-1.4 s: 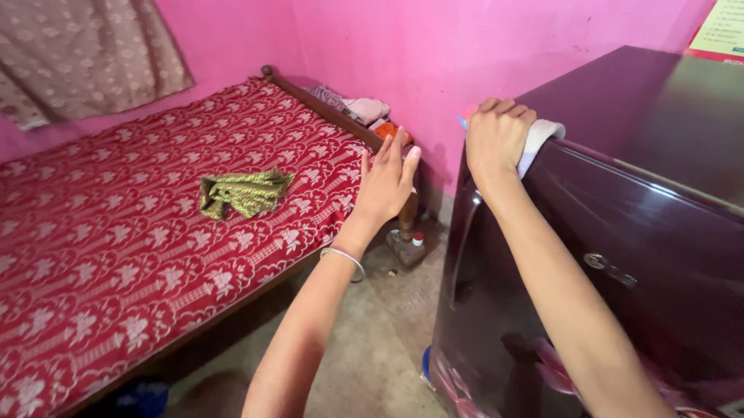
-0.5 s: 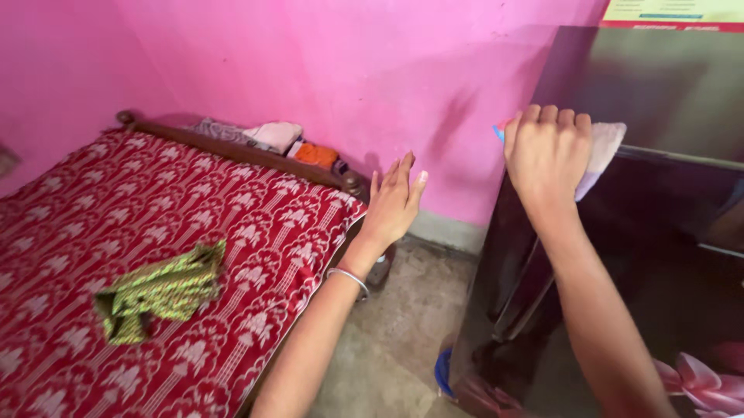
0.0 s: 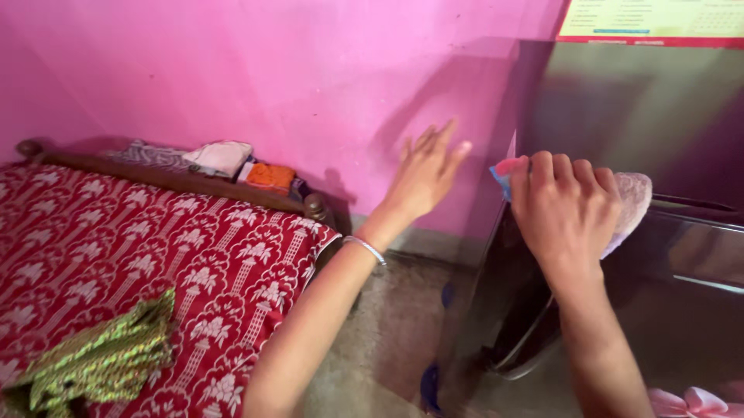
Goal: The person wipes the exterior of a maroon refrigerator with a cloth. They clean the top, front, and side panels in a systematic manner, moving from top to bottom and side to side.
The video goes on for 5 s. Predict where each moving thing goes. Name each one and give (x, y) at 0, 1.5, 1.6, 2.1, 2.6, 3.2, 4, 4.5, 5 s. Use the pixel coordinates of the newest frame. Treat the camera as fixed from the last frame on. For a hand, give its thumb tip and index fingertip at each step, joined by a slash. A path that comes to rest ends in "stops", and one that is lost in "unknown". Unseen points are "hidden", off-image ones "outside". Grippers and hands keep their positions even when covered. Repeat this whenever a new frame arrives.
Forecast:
blue, pink and white cleaning cloth: (575, 200) (518, 154) (520, 152) (524, 141) (528, 92) (531, 145) (536, 109) (526, 64) (542, 134)
left hand: (465, 149)/(449, 119) (533, 170)/(553, 147) (533, 172)/(555, 155) (531, 163)/(552, 153) (526, 93)/(547, 91) (538, 170)/(553, 161) (536, 115)/(557, 106) (528, 64)/(544, 60) (543, 154)/(569, 138)
right hand: (516, 153)/(542, 185) (544, 175)/(587, 116) (552, 177)/(606, 109) (527, 167)/(560, 108) (540, 154)/(579, 124) (521, 151)/(593, 121) (521, 168)/(582, 159) (534, 161)/(574, 171) (534, 143)/(585, 122)

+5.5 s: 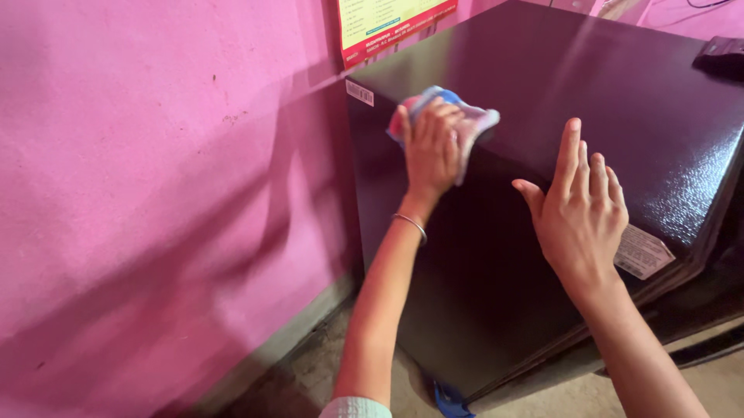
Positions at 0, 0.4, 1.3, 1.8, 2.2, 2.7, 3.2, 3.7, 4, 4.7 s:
blue, pink and white cleaning cloth: (442, 125) (373, 93) (540, 173) (544, 179) (552, 173) (535, 169) (560, 191) (479, 144) (547, 183) (516, 164)
left hand: (453, 129)/(458, 113) (378, 91)/(385, 82) (598, 210)/(584, 161) (598, 207)/(594, 176) (593, 195)/(587, 162) (568, 186)/(564, 157) (609, 219)/(611, 179) (510, 163)/(517, 136) (590, 213)/(599, 176) (557, 193)/(562, 160)
right hand: (513, 180)/(581, 125) (527, 176)/(588, 134) (564, 147)/(620, 93) (590, 153)/(643, 95) (646, 126)/(649, 104) (644, 134)/(660, 111) (626, 131)/(650, 109) (609, 131)/(639, 108) (617, 133)/(649, 109) (600, 133)/(640, 98)

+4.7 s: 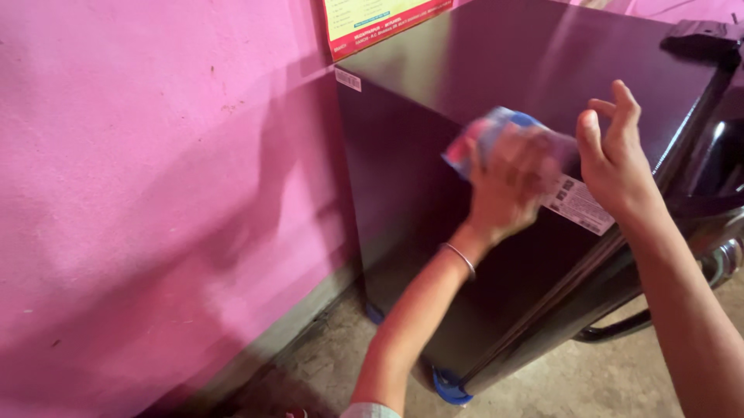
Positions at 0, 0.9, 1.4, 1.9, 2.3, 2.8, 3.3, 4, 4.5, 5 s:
blue, pink and white cleaning cloth: (506, 147) (380, 88) (420, 137) (541, 192) (558, 192) (581, 230) (498, 180) (513, 210) (486, 207) (542, 198)
left hand: (545, 175)/(548, 143) (395, 97)/(394, 75) (448, 137)/(427, 116) (587, 217)/(561, 177) (564, 223)/(543, 177) (494, 155)/(503, 118) (500, 163)/(502, 128) (500, 160)/(496, 122) (504, 158)/(501, 121) (505, 157)/(507, 123)
right hand: (584, 116)/(622, 82) (609, 133)/(641, 88) (609, 125)/(644, 87) (608, 179)/(607, 144) (530, 244)/(549, 192) (568, 259)/(572, 221) (470, 214)/(476, 174) (490, 238)/(490, 202) (480, 236)/(467, 202) (513, 221)/(518, 187)

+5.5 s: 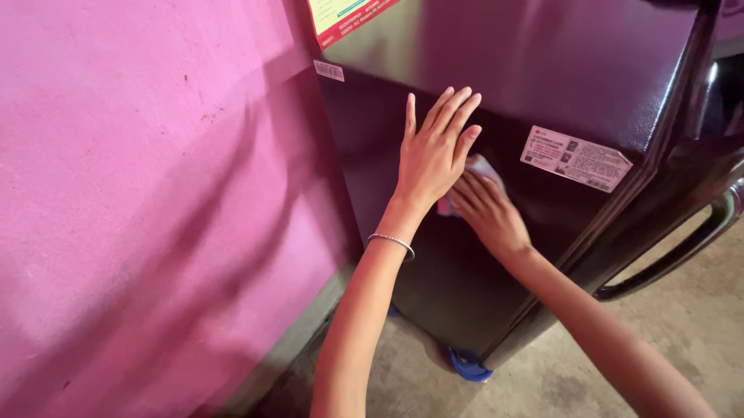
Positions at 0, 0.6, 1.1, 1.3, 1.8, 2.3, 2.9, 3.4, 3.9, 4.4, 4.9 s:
blue, pink and white cleaning cloth: (470, 186) (486, 138) (392, 173) (418, 190) (350, 96) (326, 139) (382, 165) (405, 164) (441, 194) (442, 129) (389, 120)
left hand: (478, 127)/(475, 93) (482, 140)/(465, 92) (351, 172)/(339, 137) (303, 189)/(294, 162) (303, 180)/(294, 153) (304, 186)/(295, 159) (315, 182)/(306, 155) (364, 179)/(359, 150) (400, 182)/(396, 151) (434, 156)/(425, 124) (411, 121)/(378, 111)
right hand: (466, 212)/(451, 181) (460, 169)/(460, 133) (400, 197)/(378, 170) (425, 210)/(404, 183) (346, 126)/(330, 91) (338, 162)/(311, 138) (405, 184)/(366, 165) (419, 187)/(391, 162) (455, 216)/(425, 191) (440, 164)/(434, 121) (447, 125)/(441, 94)

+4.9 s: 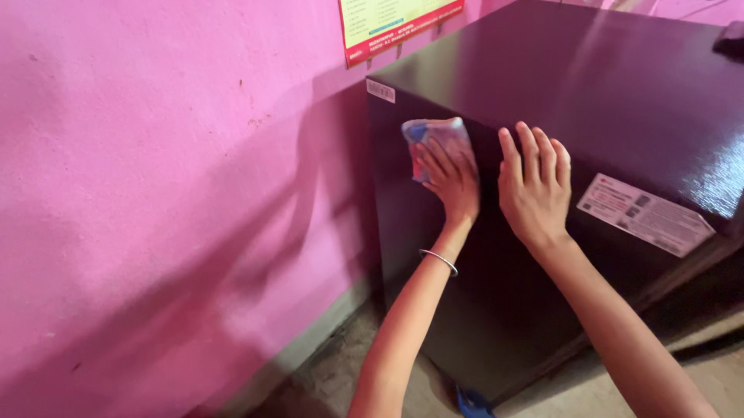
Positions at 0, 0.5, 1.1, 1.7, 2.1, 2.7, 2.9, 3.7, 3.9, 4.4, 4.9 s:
blue, pink and white cleaning cloth: (438, 150) (382, 167) (466, 197) (512, 209) (575, 236) (590, 252) (572, 237) (437, 193) (468, 218) (422, 190) (398, 185)
left hand: (462, 154)/(428, 140) (387, 161)/(368, 155) (502, 207)/(460, 192) (547, 219)/(501, 195) (639, 263)/(570, 227) (652, 286)/(596, 244) (630, 266)/(577, 229) (459, 195)/(427, 180) (504, 226)/(457, 206) (446, 191)/(412, 182) (410, 177)/(383, 172)
right hand: (506, 162)/(505, 129) (493, 167)/(497, 140) (496, 175)/(492, 139) (600, 284)/(568, 248) (618, 287)/(619, 269) (618, 291)/(610, 271) (607, 277)/(596, 247) (544, 252)/(513, 216) (508, 239)/(485, 203) (506, 224)/(475, 187) (512, 225)/(480, 190)

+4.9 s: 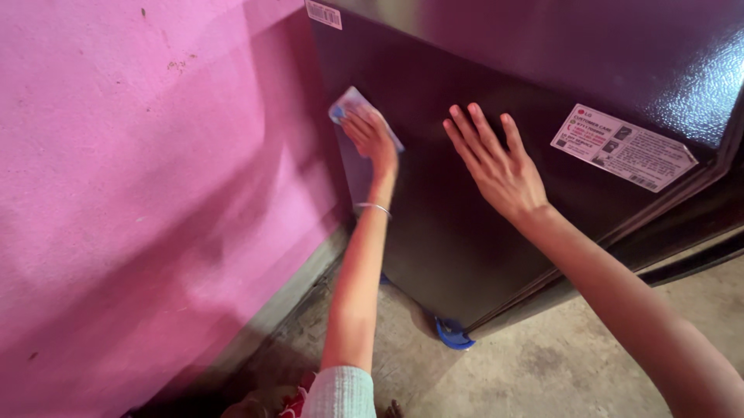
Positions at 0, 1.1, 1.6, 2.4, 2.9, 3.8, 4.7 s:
blue, pink and white cleaning cloth: (362, 120) (375, 134) (353, 153) (336, 115) (411, 183) (526, 192) (607, 172)
left hand: (374, 110)/(344, 106) (394, 133)/(361, 121) (353, 143)/(333, 143) (343, 112)/(320, 108) (437, 178)/(403, 174) (579, 227)/(562, 187) (574, 188)/(577, 160)
right hand: (484, 156)/(450, 119) (480, 159)/(448, 121) (484, 160)/(448, 125) (483, 162)/(451, 127) (479, 161)/(444, 125) (577, 223)/(559, 187) (584, 214)/(581, 172)

